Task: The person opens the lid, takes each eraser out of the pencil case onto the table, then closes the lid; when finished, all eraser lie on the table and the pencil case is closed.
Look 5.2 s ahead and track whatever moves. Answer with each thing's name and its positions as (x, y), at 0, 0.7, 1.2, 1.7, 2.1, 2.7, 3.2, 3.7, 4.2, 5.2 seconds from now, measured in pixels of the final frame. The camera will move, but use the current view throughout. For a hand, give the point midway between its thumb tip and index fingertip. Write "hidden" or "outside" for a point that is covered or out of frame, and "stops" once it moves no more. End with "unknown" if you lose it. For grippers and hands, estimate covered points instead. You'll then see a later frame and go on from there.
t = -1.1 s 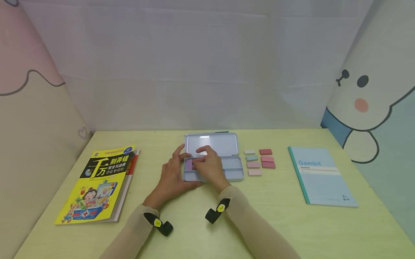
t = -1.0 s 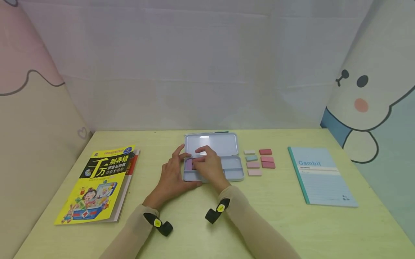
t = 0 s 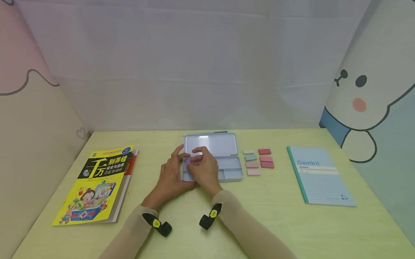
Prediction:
purple eraser: (187, 163) (192, 158) (201, 155) (214, 158) (228, 162) (242, 163) (254, 166) (262, 169) (266, 172) (269, 172)
right hand: (189, 159) (194, 152) (205, 148) (218, 151) (233, 153) (246, 153) (258, 155) (266, 156) (267, 159) (271, 162)

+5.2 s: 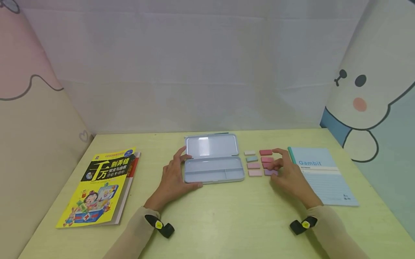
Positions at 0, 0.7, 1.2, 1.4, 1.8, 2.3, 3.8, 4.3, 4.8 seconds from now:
right hand: (273, 162) (268, 158) (260, 156) (254, 154) (245, 146) (239, 142) (245, 126) (243, 133) (239, 146)

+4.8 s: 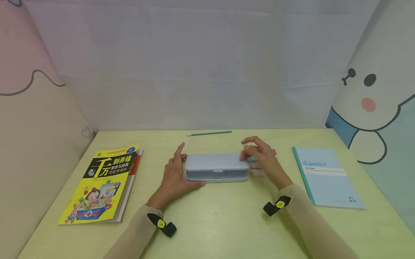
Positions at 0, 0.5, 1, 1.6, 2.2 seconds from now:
right hand: (243, 145) (231, 158) (218, 160) (218, 157) (216, 156)

